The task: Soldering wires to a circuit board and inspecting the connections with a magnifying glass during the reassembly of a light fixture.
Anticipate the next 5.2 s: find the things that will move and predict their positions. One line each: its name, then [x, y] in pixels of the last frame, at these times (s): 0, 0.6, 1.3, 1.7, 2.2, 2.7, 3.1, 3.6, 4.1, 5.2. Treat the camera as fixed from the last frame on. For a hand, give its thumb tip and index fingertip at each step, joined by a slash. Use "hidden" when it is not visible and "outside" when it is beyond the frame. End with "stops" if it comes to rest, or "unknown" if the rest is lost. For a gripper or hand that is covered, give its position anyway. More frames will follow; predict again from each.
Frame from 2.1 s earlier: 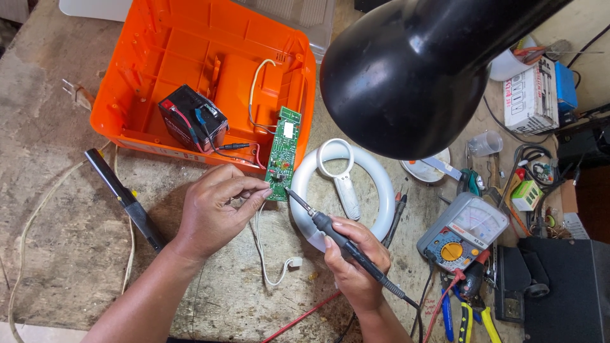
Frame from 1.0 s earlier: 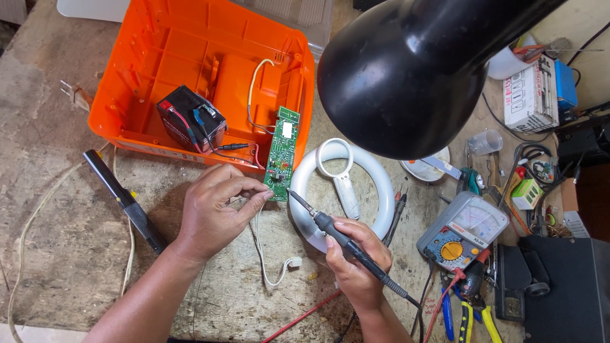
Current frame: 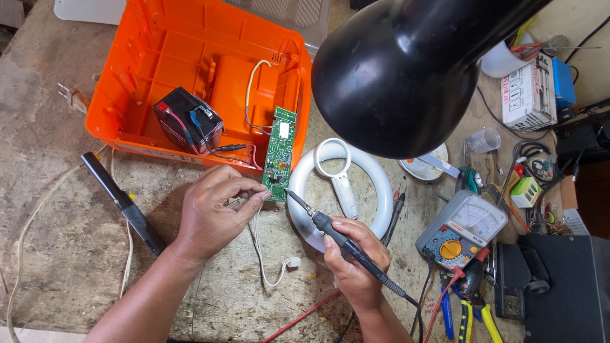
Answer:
soldering iron: [347, 246] [347, 246] [347, 246] [349, 244] [369, 240] [373, 241] [379, 241] [380, 241] [379, 241] [372, 239]
left hand: [268, 192]/[263, 189] [269, 190]/[263, 188] [253, 189]/[224, 201] [259, 199]/[232, 209] [255, 202]/[230, 205] [254, 199]/[235, 201] stops
right hand: [327, 238]/[334, 226] [327, 238]/[333, 226] [327, 238]/[334, 225] [328, 238]/[336, 223] [352, 234]/[360, 222] [357, 236]/[366, 222] [364, 236]/[373, 221] [364, 236]/[372, 221] [363, 236]/[373, 221] [356, 234]/[365, 220]

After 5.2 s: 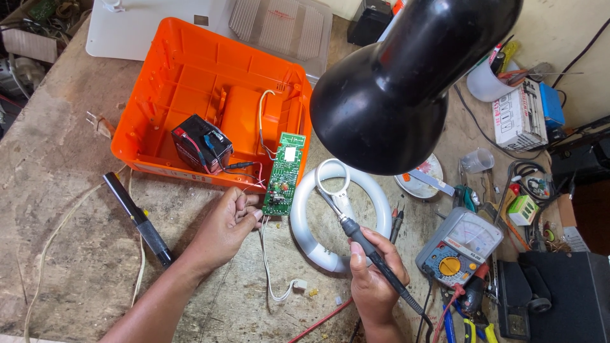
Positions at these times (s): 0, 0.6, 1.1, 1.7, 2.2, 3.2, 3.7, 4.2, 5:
soldering iron: [370, 252] [370, 251] [370, 252] [369, 251] [377, 252] outside [556, 325] [546, 312] [546, 312]
green circuit board: [284, 174] [284, 174] [283, 173] [283, 174] [284, 174] [259, 169] [271, 174] [281, 171] [284, 170]
left hand: [258, 212]/[240, 212] [258, 213]/[239, 213] [258, 214]/[238, 211] [257, 215]/[238, 211] [259, 215]/[238, 211] [237, 202]/[224, 199] [248, 210]/[230, 199] [257, 212]/[238, 207] [261, 214]/[241, 204]
right hand: [354, 246]/[363, 233] [355, 248]/[365, 235] [356, 248]/[364, 234] [353, 247]/[363, 234] [361, 246]/[368, 233] outside [553, 311]/[543, 311] [409, 247]/[401, 242] [354, 211]/[339, 198]

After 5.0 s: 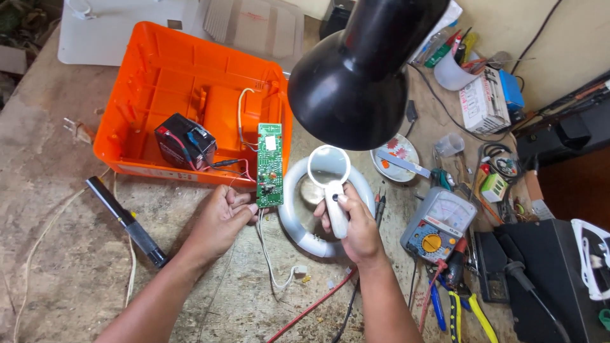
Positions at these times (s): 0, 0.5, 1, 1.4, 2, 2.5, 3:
white magnifying glass: [333, 186] [287, 222] [288, 222] [293, 233] [292, 227] [305, 224] [304, 221]
right hand: [339, 198]/[324, 188] [291, 231]/[278, 220] [293, 233]/[278, 219] [296, 244]/[280, 231] [297, 238]/[283, 220] [314, 235]/[299, 216] [311, 234]/[296, 216]

